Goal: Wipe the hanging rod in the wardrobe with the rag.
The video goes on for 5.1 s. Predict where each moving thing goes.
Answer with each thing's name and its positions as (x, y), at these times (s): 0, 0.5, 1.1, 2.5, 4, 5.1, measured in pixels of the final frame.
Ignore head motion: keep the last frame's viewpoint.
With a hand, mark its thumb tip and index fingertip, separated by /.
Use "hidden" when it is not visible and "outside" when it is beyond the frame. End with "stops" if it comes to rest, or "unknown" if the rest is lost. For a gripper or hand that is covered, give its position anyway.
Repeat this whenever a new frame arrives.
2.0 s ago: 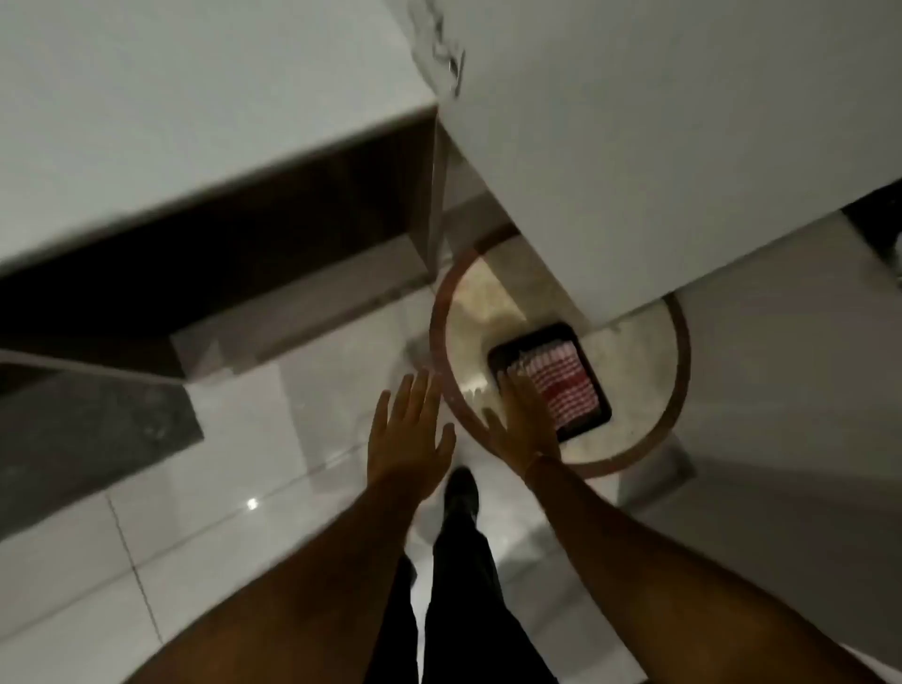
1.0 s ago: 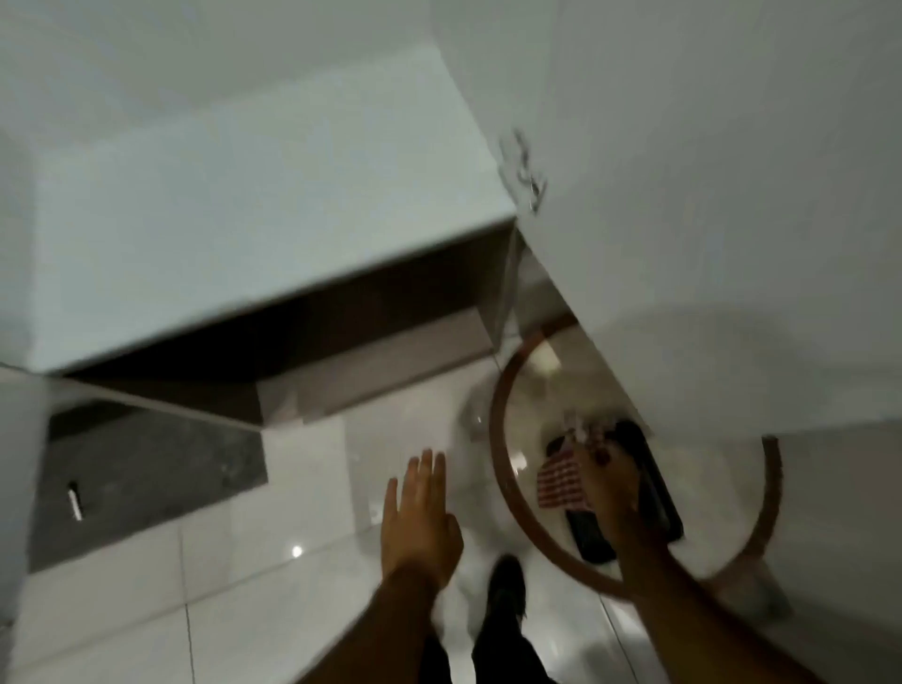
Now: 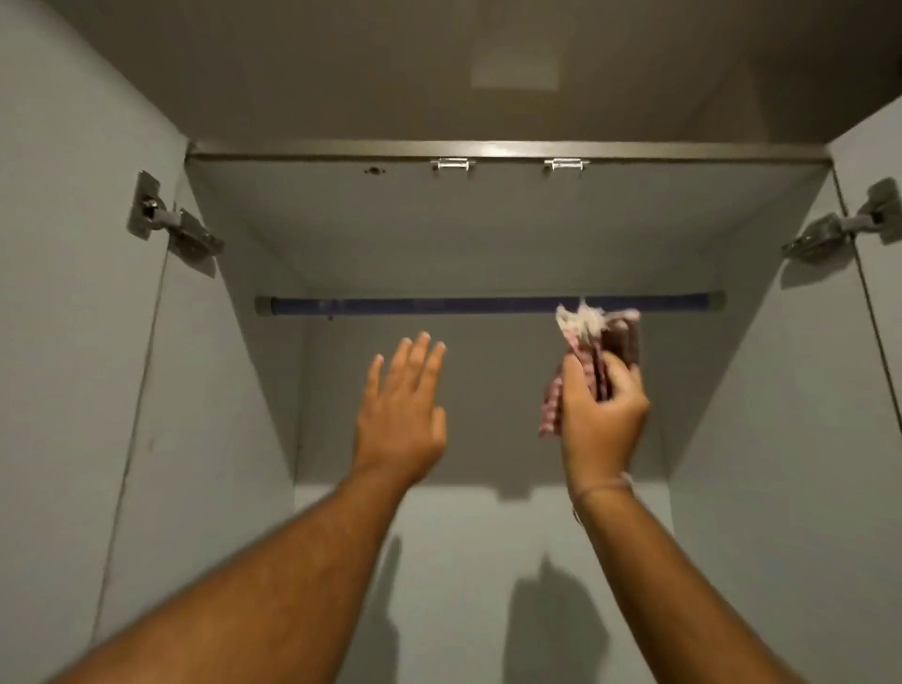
red and white checkered rag: (589, 360) (466, 318) (432, 324) (611, 321) (461, 317) (543, 596)
left hand: (434, 416)/(433, 345) (432, 337)/(413, 284) (412, 334)/(406, 301) (415, 327)/(412, 302) (362, 365)/(351, 308) (464, 555)/(455, 501)
right hand: (571, 366)/(571, 360) (475, 306)/(476, 314) (420, 318)/(427, 290) (611, 319)/(621, 288) (464, 317)/(471, 293) (591, 562)/(525, 565)

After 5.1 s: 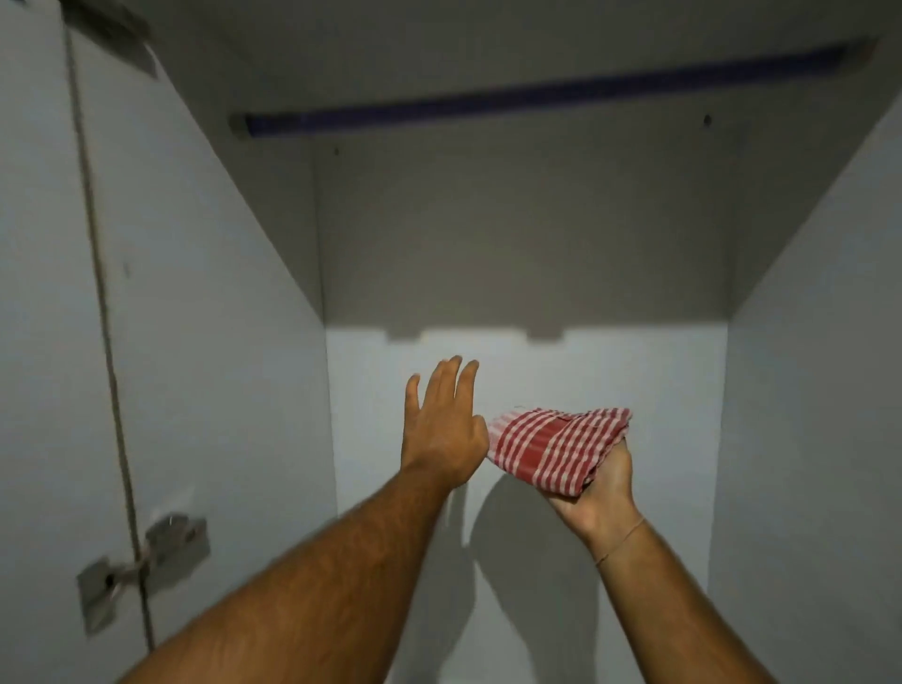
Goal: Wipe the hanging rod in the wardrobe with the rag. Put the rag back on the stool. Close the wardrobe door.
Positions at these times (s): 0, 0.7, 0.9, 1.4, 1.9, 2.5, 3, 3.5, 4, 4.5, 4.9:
red and white checkered rag: (558, 447) outside hidden hidden hidden hidden hidden hidden hidden hidden hidden
left hand: (477, 408)/(469, 357) outside outside unknown
right hand: (615, 419)/(544, 421) outside outside unknown

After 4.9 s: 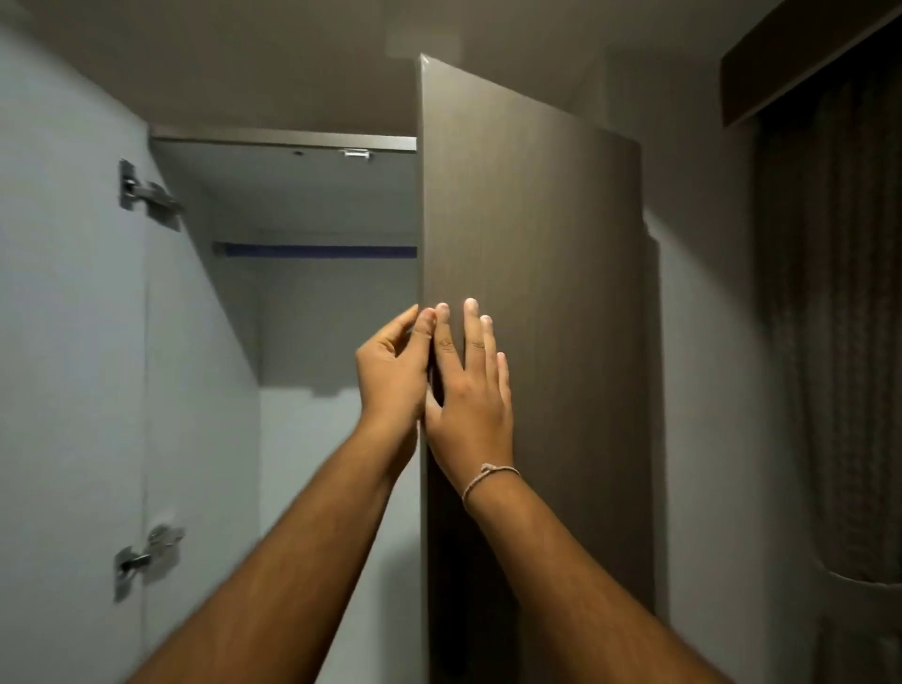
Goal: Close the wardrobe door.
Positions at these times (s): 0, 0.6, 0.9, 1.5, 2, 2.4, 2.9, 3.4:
wardrobe door with keyhole: (536, 381) (362, 428) (362, 428) (362, 428) (362, 428) (362, 428) (436, 440) (476, 425)
wardrobe door with slide bolt: (70, 360) (70, 360) (70, 360) outside (116, 414) (248, 410) (266, 420) (269, 418)
left hand: (432, 320)/(425, 306) (305, 304)/(296, 226) outside outside (67, 202)/(48, 144) (339, 378)/(340, 340) (362, 439)/(368, 380) (384, 436)/(381, 378)
right hand: (424, 374)/(447, 306) (396, 378)/(420, 330) (52, 384)/(103, 312) outside (48, 437)/(102, 362) (360, 410)/(375, 355) (384, 397)/(405, 347) (391, 402)/(405, 349)

